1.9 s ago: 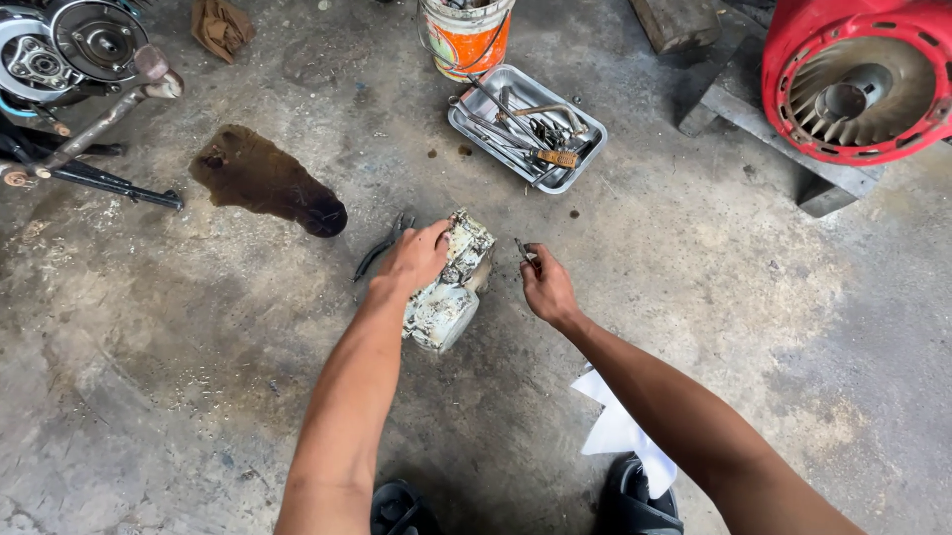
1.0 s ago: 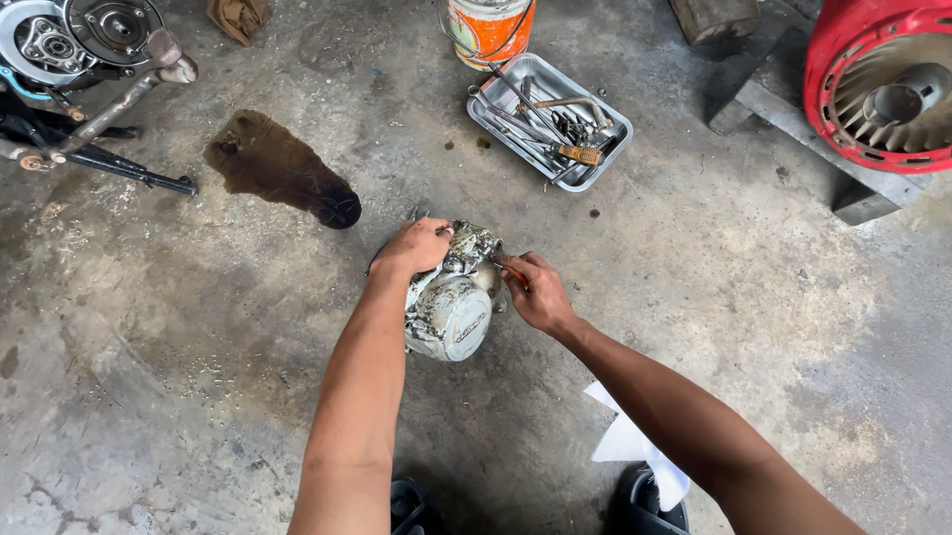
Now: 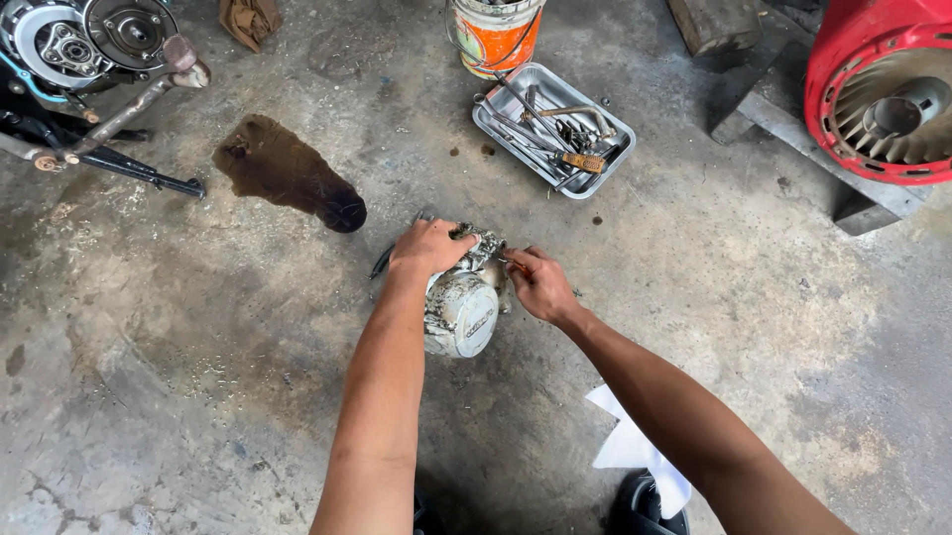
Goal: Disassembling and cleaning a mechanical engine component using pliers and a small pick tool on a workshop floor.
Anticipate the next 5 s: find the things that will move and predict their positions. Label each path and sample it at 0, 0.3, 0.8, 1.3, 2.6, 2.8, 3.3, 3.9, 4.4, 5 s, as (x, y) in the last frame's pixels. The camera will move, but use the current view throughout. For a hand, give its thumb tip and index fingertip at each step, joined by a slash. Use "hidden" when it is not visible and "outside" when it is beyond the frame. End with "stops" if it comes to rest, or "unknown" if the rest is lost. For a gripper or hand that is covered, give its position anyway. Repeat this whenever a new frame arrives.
dirty silver engine cover: (461, 291) (463, 291) (468, 291) (472, 292) (480, 294) (479, 292) (478, 291) (473, 290) (471, 293) (462, 294)
orange-handled pick tool: (524, 272) (548, 263) (553, 259) (555, 253) (557, 258) (554, 256) (551, 257) (542, 260) (548, 268) (545, 253)
right hand: (510, 268)/(499, 254) (518, 260)/(506, 251) (521, 256)/(507, 247) (525, 248)/(512, 237) (519, 259)/(509, 252) (522, 254)/(510, 246) (520, 245)/(510, 232) (505, 253)/(497, 242) (518, 252)/(509, 237) (510, 251)/(494, 243)

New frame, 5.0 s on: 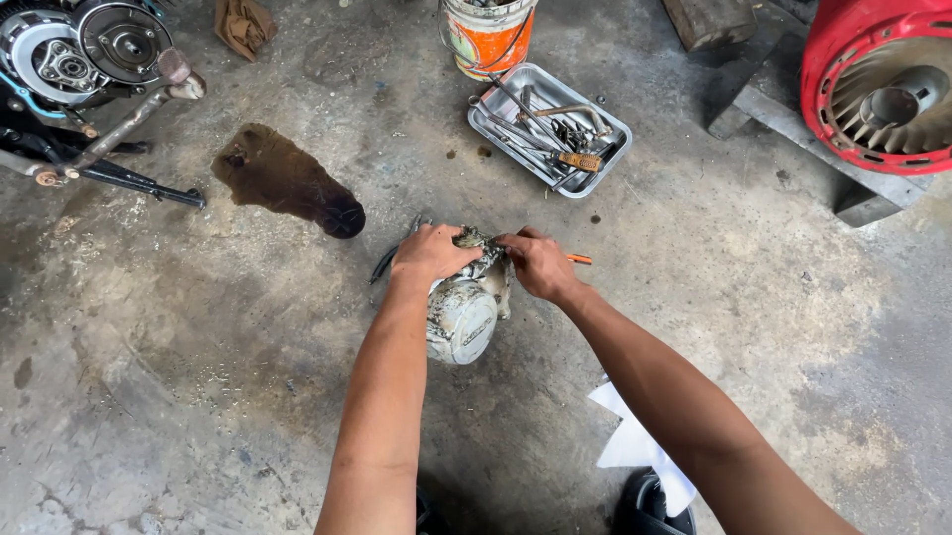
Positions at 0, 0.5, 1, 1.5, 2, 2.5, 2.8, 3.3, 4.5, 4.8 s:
orange-handled pick tool: (544, 253) (549, 265) (552, 261) (550, 249) (546, 275) (541, 281) (540, 283) (532, 278) (537, 280) (533, 272)
right hand: (509, 251)/(494, 245) (518, 268)/(504, 265) (520, 256)/(509, 248) (515, 253)/(508, 250) (508, 273)/(507, 273) (506, 265)/(504, 260) (503, 276)/(499, 269) (504, 278)/(497, 266) (500, 273)/(493, 265) (503, 269)/(499, 260)

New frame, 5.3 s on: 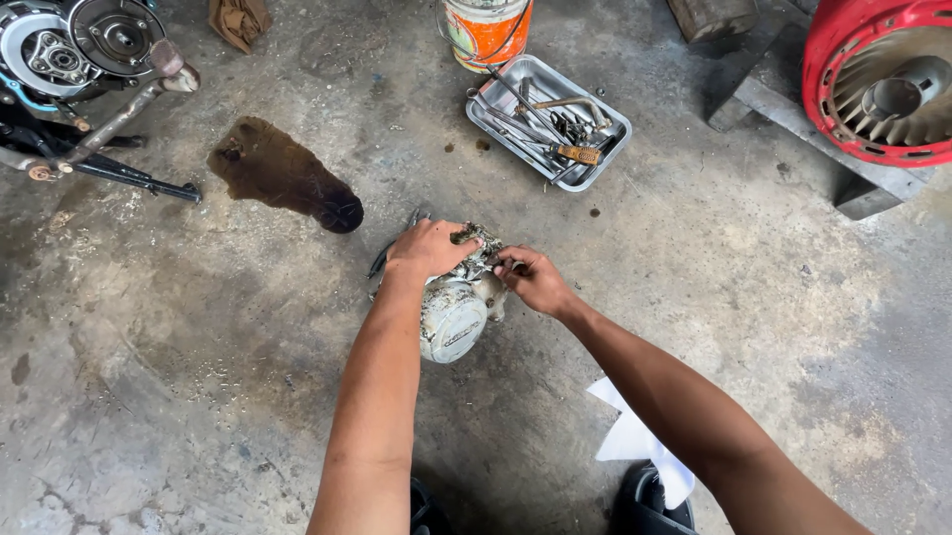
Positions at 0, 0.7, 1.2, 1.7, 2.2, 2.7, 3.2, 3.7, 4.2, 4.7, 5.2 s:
right hand: (498, 269)/(493, 262) (500, 269)/(499, 260) (498, 267)/(493, 261) (501, 265)/(495, 257) (500, 264)/(494, 257) (500, 267)/(495, 259) (496, 263)/(490, 254) (490, 258)/(485, 248) (517, 267)/(511, 250) (497, 267)/(495, 250) (508, 262)/(505, 248)

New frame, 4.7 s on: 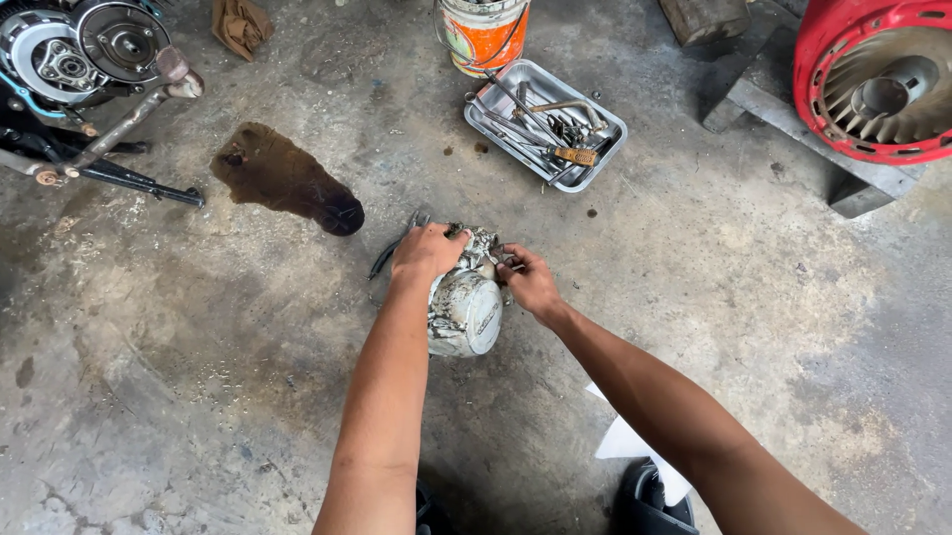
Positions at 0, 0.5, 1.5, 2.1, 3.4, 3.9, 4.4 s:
dirty silver engine cover: (464, 291) (469, 290) (480, 291) (479, 287) (458, 293) (447, 299) (451, 308)
orange-handled pick tool: (518, 267) (524, 267) (532, 272) (530, 263) (517, 268) (504, 276) (534, 293)
left hand: (467, 229)/(446, 229) (473, 228)/(452, 228) (485, 232)/(461, 240) (475, 224)/(454, 238) (460, 230)/(435, 236) (443, 242)/(424, 246) (428, 257)/(407, 267)
right hand: (495, 267)/(493, 251) (507, 263)/(503, 249) (508, 264)/(505, 259) (508, 257)/(506, 252) (494, 265)/(489, 260) (486, 270)/(481, 266) (517, 261)/(523, 255)

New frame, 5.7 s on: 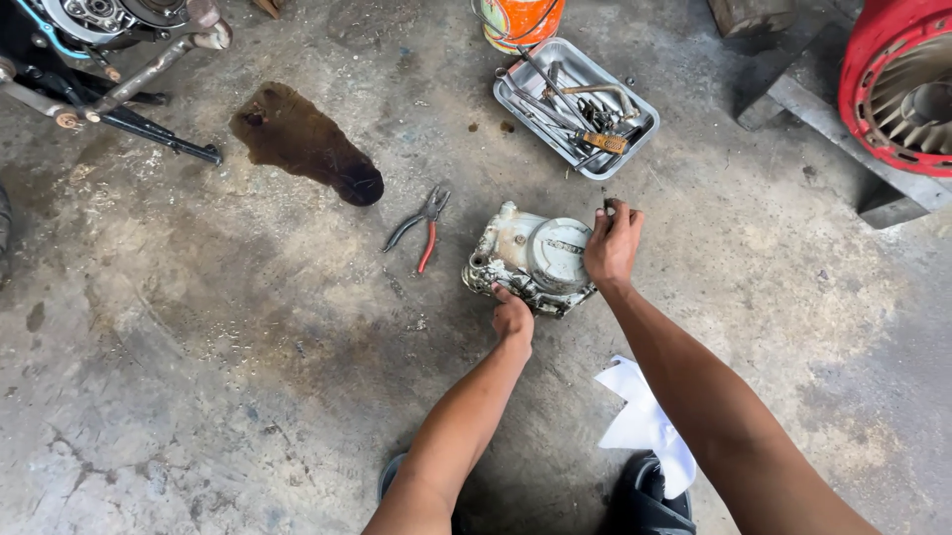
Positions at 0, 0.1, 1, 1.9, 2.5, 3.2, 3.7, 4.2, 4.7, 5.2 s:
dirty silver engine cover: (531, 262) (534, 257) (550, 250) (545, 245) (544, 244) (545, 244) (553, 233) (560, 219) stops
orange-handled pick tool: (608, 223) (611, 223) (579, 306) (543, 294) (539, 291) (541, 293) (553, 281) (570, 269) stops
left hand: (497, 284)/(516, 312) (502, 285)/(529, 310) (511, 279)/(502, 242) (506, 272)/(503, 235) (504, 272)/(503, 237) (507, 270)/(503, 236) (521, 268)/(515, 225) (528, 251)/(529, 212) stops
right hand: (600, 212)/(607, 203) (599, 213)/(607, 203) (555, 298)/(540, 281) (533, 295)/(522, 275) (529, 294)/(525, 270) (529, 294)/(525, 269) (546, 285)/(533, 254) (560, 260)/(547, 246) (562, 268)/(552, 250) (560, 268)/(551, 252)

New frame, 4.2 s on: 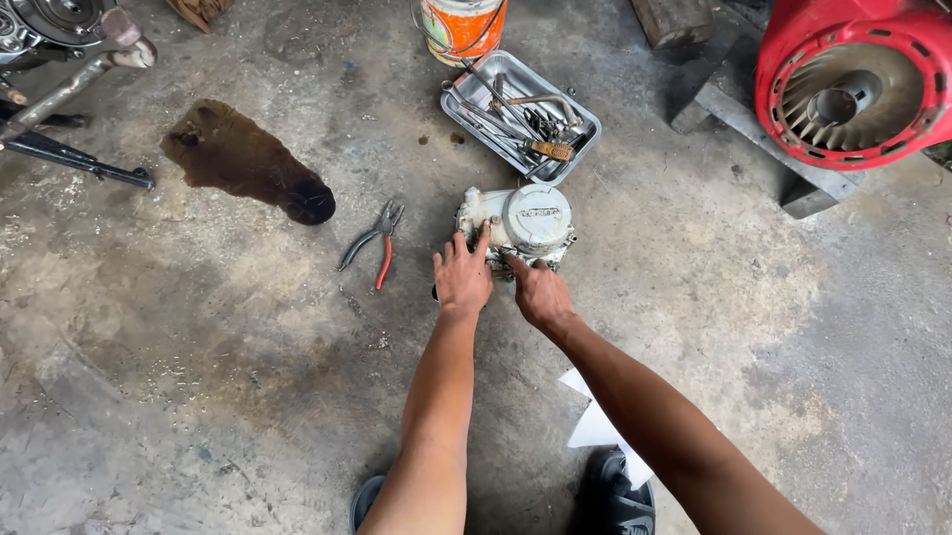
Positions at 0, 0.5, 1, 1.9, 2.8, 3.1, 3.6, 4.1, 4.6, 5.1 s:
orange-handled pick tool: (530, 279) (536, 283) (533, 285) (540, 285) (535, 276) (535, 281) (551, 278) (539, 278) (535, 277) (523, 281)
left hand: (487, 264)/(485, 225) (490, 264)/(486, 224) (491, 266)/(487, 227) (490, 264)/(486, 226) (514, 241)/(484, 230) (505, 251)/(485, 231) (483, 260)/(483, 229) stops

